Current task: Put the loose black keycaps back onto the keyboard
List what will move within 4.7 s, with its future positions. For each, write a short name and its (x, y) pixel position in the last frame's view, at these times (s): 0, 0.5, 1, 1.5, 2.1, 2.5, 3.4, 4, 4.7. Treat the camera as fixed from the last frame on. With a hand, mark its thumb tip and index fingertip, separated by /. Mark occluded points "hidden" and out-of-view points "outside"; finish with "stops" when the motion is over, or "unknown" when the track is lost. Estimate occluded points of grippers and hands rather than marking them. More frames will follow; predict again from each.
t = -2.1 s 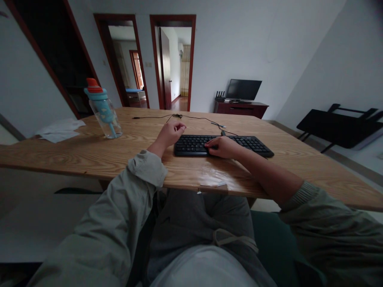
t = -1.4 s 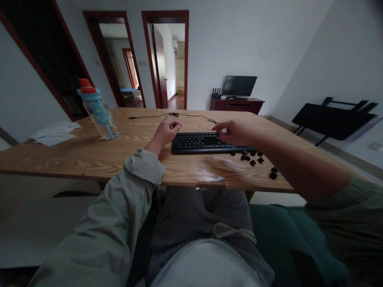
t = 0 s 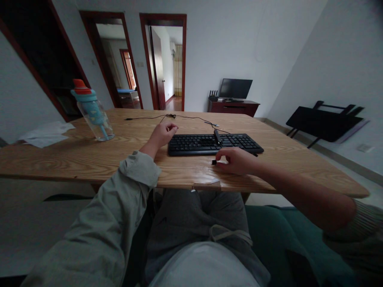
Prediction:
small black keycap: (214, 162) (213, 162) (217, 163) (209, 144) (202, 143) (200, 143) (201, 143) (201, 142) hidden
right hand: (219, 165)/(217, 162) (216, 163)/(211, 162) (219, 164)/(219, 164) (211, 147)/(209, 146) (204, 144)/(201, 143) stops

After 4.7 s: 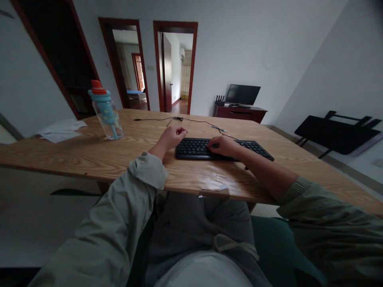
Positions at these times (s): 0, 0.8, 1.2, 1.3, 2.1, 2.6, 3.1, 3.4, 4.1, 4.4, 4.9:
small black keycap: hidden (248, 168) (245, 166) (239, 167) (216, 166) (219, 170) (218, 171) (217, 172) (211, 146) stops
right hand: (212, 150)/(208, 150) (258, 164)/(251, 162) (250, 169)/(243, 169) (244, 170)/(238, 169) (216, 165)/(215, 167) (227, 164)/(218, 161) (225, 173)/(217, 171) (223, 174)/(216, 173) (212, 146)/(210, 146) (212, 147)/(210, 147) (214, 145)/(211, 144)

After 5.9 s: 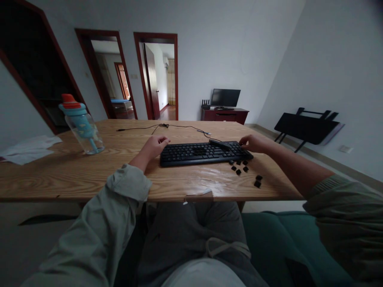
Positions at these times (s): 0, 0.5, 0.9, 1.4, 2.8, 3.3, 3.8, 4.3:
left hand: (170, 141)/(169, 145) (169, 141)/(169, 144) (169, 140)/(169, 143) (170, 141)/(170, 144) (172, 144)/(172, 150) (170, 143)/(171, 147) (171, 144)/(171, 148) (189, 150)/(189, 149)

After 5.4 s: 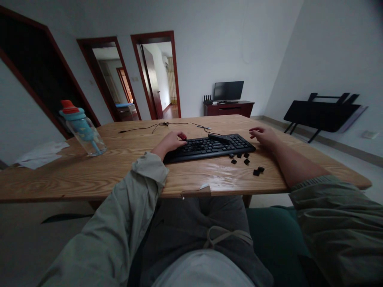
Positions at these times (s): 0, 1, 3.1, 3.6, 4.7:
small black keycap: (233, 161) (233, 161) (233, 161) (236, 160) (207, 164)
left hand: (187, 142)/(186, 139) (192, 144)/(194, 143) unknown
right hand: (250, 133)/(249, 132) (250, 136)/(249, 131) (248, 136)/(247, 139) stops

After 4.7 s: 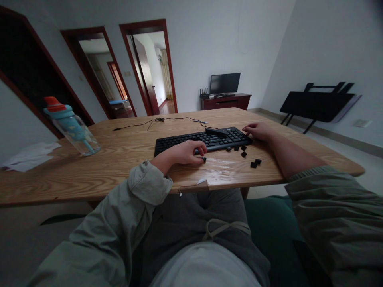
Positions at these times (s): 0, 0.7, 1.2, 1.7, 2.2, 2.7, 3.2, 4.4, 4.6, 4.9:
small black keycap: (204, 159) (203, 161) (204, 161) (203, 159) (191, 142) (191, 141) (191, 140) hidden hidden hidden
left hand: (201, 162)/(205, 156) (202, 166)/(204, 158) (200, 163)/(209, 159) (200, 158)/(203, 157) (191, 143)/(192, 142) (190, 143)/(192, 142) (191, 142)/(191, 141) (190, 144)/(191, 146) (213, 146)/(214, 145) (228, 151)/(226, 153)

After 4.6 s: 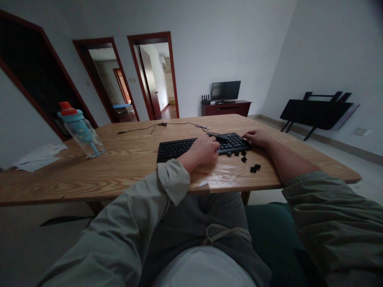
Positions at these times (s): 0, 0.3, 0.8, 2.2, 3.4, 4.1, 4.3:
small black keycap: (229, 154) (227, 156) (223, 160) (218, 164) (215, 167) (211, 161) (208, 164)
left hand: (214, 150)/(215, 149) (229, 155)/(226, 157) (224, 163)/(226, 161) (219, 164)/(220, 166) (214, 171)/(216, 168) (214, 162)/(210, 161) (208, 161)/(208, 160)

